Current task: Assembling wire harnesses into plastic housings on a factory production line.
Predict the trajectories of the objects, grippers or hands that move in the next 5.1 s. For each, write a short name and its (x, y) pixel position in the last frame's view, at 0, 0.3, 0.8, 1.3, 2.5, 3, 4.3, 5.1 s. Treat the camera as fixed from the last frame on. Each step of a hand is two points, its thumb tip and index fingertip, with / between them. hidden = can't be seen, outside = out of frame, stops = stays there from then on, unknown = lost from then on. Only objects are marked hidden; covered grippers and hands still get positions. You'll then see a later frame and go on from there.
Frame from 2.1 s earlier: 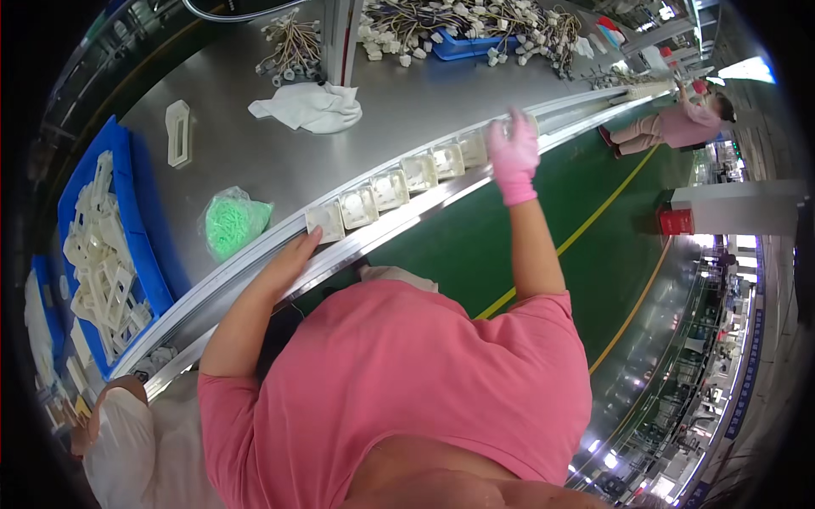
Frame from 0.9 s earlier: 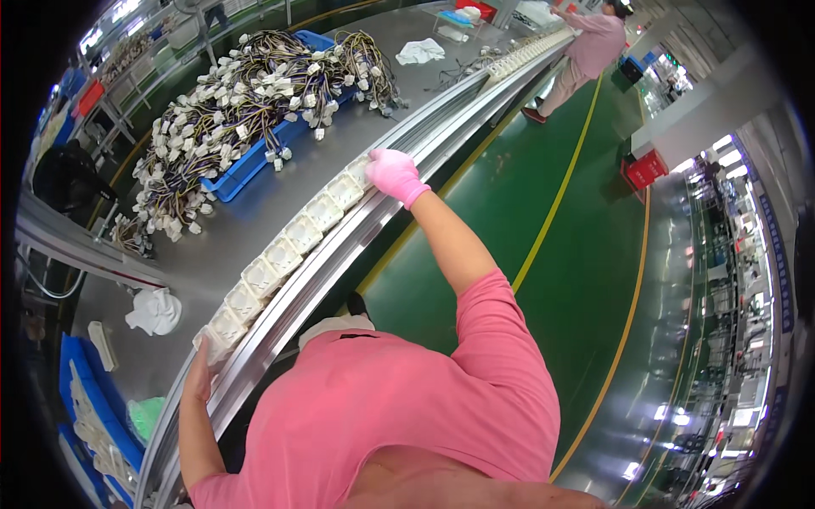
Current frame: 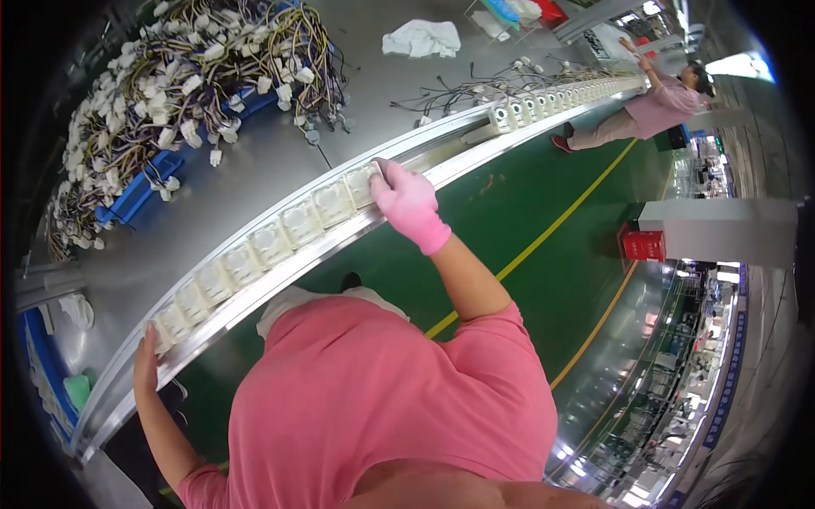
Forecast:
white plastic housing: (364, 185) (383, 166) (383, 162) (486, 103) (451, 110) (454, 105) (429, 137) (394, 170)
white plastic housing: (334, 204) (349, 195) stops
left hand: (146, 323)/(157, 328) (131, 337)/(142, 348) (140, 317)/(131, 313) (364, 141)/(370, 134) (412, 113)/(442, 114) (428, 112)/(450, 107) (307, 145)/(316, 137) (377, 198)/(372, 154)
right hand: (377, 182)/(381, 170) (399, 203)/(405, 166) (392, 194)/(390, 131) (524, 99)/(481, 56) (448, 125)/(419, 95) (436, 123)/(407, 104) (434, 156)/(411, 113) (402, 194)/(374, 148)

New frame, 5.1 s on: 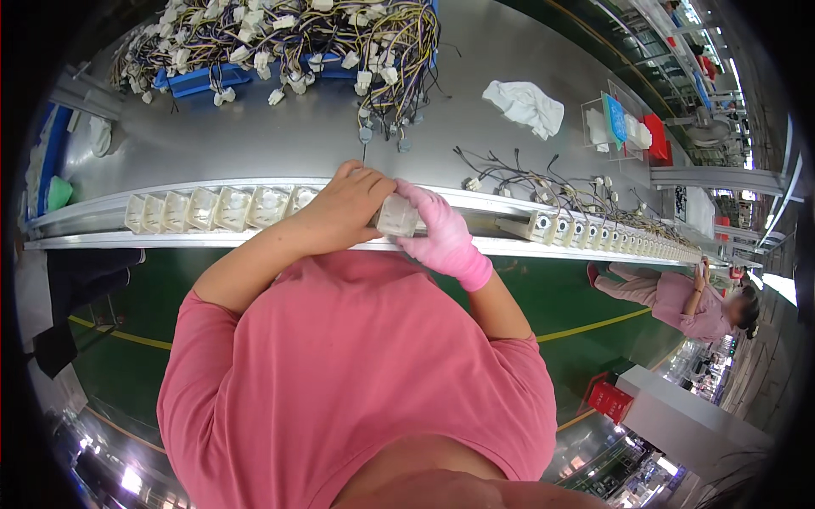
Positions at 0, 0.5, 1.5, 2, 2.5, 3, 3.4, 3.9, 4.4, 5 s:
wire harness with connectors: hidden hidden (386, 26) (394, 136) (413, 100) (435, 105) (438, 159) (432, 189) (426, 187) (423, 189)
left hand: (374, 229)/(393, 188) (346, 191)/(348, 154) (369, 81)/(367, 93) (335, 119)/(331, 104) (347, 92)/(358, 112) (412, 124)/(433, 133) (415, 173)/(398, 173) (405, 198)/(403, 192) (394, 200)/(394, 194) (386, 203)/(387, 196)
right hand: (399, 239)/(401, 182) (428, 57)/(436, 39) outside (458, 135)/(473, 115) (455, 130)/(462, 108) (401, 169)/(412, 147) (417, 198)/(419, 173) (411, 217)/(418, 197) (404, 216)/(414, 200) (400, 220)/(401, 195)

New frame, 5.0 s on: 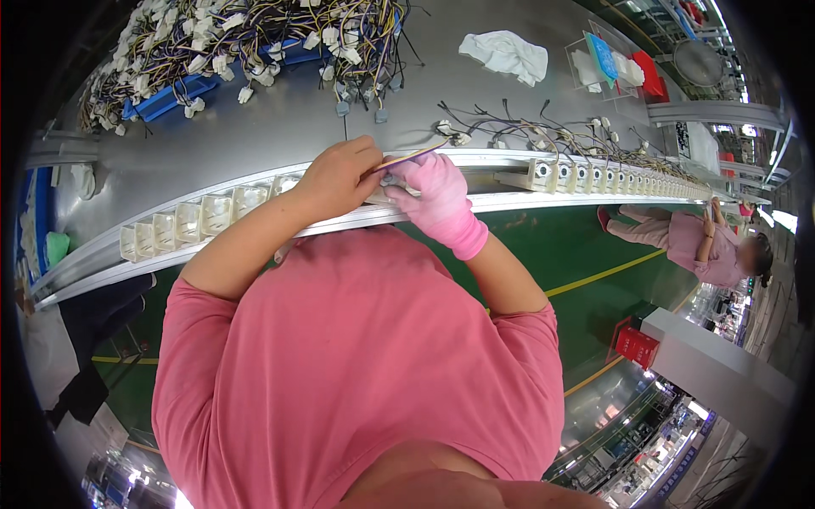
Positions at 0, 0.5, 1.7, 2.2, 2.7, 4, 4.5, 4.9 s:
wire harness with connectors: (410, 155) (410, 161) (415, 154) (410, 158) (408, 155) (385, 166) stops
right hand: (391, 191)/(388, 166) (392, 192)/(387, 167) (386, 185)/(388, 167) (383, 186)/(383, 171) (383, 185)/(387, 173) (404, 178)/(400, 169) (409, 178)/(405, 166) (402, 164)/(407, 161)

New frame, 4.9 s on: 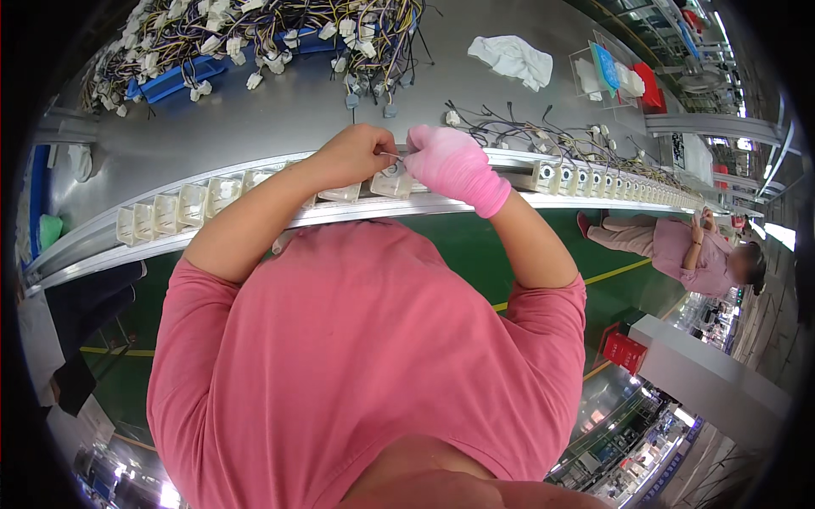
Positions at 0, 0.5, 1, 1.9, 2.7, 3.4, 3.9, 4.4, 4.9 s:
wire harness with connectors: (399, 157) (406, 161) (402, 157) (443, 151) stops
left hand: (393, 161)/(391, 158) (397, 161)/(397, 157) (399, 163)/(401, 156) (362, 138)/(363, 112) (334, 32)/(342, 17) (323, 19)/(322, 30) (317, 29)/(312, 42) (310, 48)/(302, 57) (296, 37)/(296, 46)
right hand: (414, 157)/(417, 155) (414, 161)/(420, 160) (417, 163)/(414, 155) (410, 45)/(416, 31) outside outside outside outside outside

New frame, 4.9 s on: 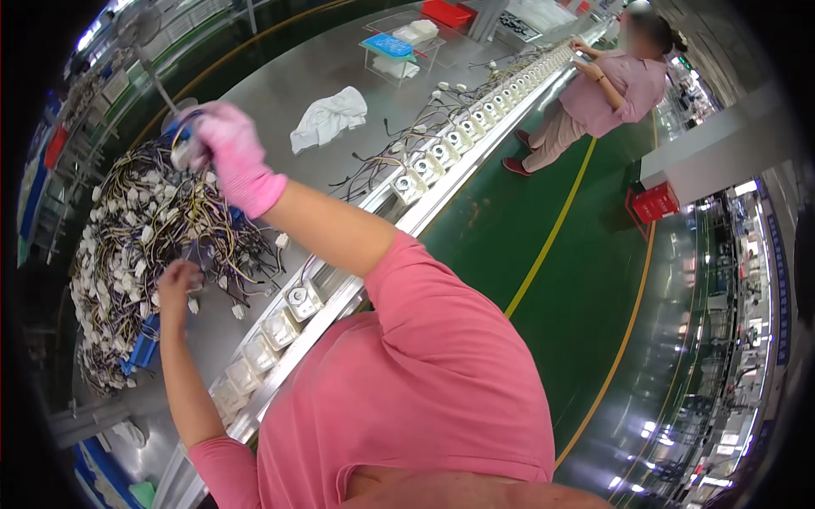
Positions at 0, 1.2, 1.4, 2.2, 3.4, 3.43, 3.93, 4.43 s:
white plastic housing: (280, 328) (280, 328) (280, 328) (279, 338) (272, 350) (273, 351) (278, 337) (278, 337)
wire harness with connectors: (194, 185) (236, 255) (240, 254) (254, 301) (256, 295) (257, 297) (236, 308) (238, 315)
left hand: (185, 265)/(191, 269) (220, 268)/(243, 268) (217, 262)/(239, 246) (273, 324)/(267, 319) (266, 332)/(262, 324) (266, 332)/(262, 324) (274, 330)/(270, 317) (278, 319)/(274, 313)
right hand: (202, 120)/(187, 121) (244, 239)/(239, 196) (243, 299)/(251, 278) (287, 326)/(287, 314) (280, 335)/(277, 322) (280, 335)/(277, 322) (274, 320)/(250, 313) (284, 306)/(276, 303)

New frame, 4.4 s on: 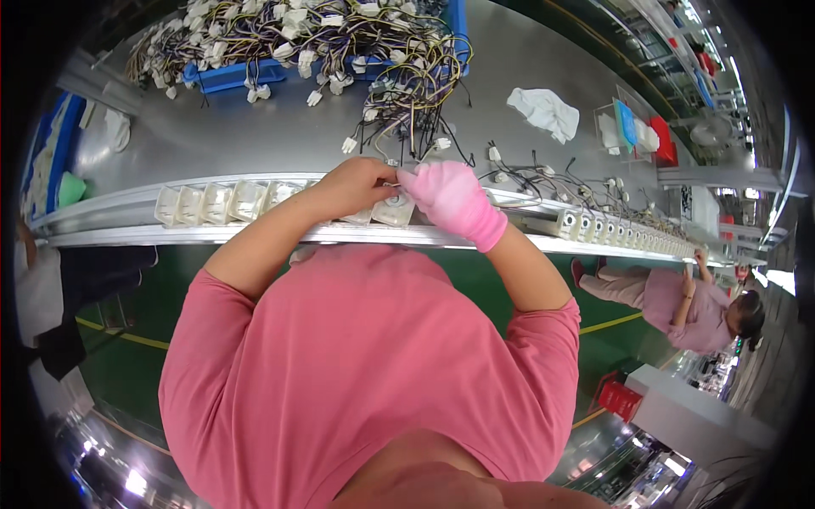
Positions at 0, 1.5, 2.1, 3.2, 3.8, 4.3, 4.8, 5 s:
wire harness with connectors: (383, 155) (409, 192) (433, 171) stops
wire harness with connectors: hidden hidden (409, 102) outside (474, 45) (409, 90) (396, 84) (404, 83)
left hand: (392, 193)/(391, 185) (394, 203)/(398, 188) (387, 168)/(386, 131) outside (396, 40)/(389, 66) (394, 106)/(403, 79) (386, 95)/(391, 75) (362, 91)/(364, 75)
right hand: (413, 192)/(409, 182) (420, 196)/(421, 186) (431, 47)/(410, 52) (514, 4)/(514, 4) (523, 59)/(518, 54) (425, 101)/(431, 65) (392, 82)/(394, 85) (431, 95)/(439, 89)

